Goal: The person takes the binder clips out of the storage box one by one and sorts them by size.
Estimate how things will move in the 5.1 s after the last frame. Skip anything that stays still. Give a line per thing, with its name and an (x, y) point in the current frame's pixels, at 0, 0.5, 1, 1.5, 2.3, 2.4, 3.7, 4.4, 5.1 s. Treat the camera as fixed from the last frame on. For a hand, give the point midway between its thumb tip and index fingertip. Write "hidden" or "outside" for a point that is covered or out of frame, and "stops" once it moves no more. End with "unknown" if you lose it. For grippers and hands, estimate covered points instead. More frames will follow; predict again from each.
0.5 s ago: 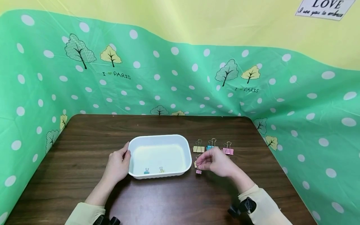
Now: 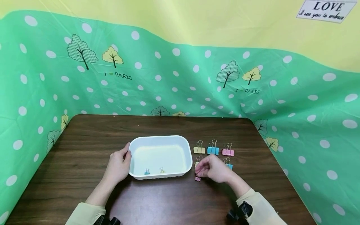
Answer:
small yellow binder clip: (162, 171) (162, 171) (162, 171) (162, 171) (162, 171) (162, 171) (197, 162) (211, 173) (212, 176)
right hand: (203, 175) (202, 167) (189, 157) (172, 162) (166, 171) (166, 169) (202, 159) (216, 170) (217, 173)

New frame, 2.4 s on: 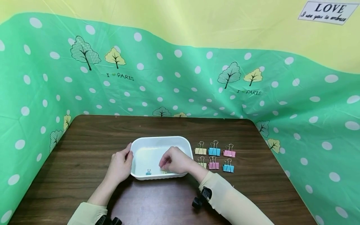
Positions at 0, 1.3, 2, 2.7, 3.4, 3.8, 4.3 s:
small yellow binder clip: (164, 171) (199, 162) (212, 174) (213, 177) stops
right hand: (167, 169) (204, 159) (217, 171) (218, 173) (195, 159) (166, 164) (152, 170)

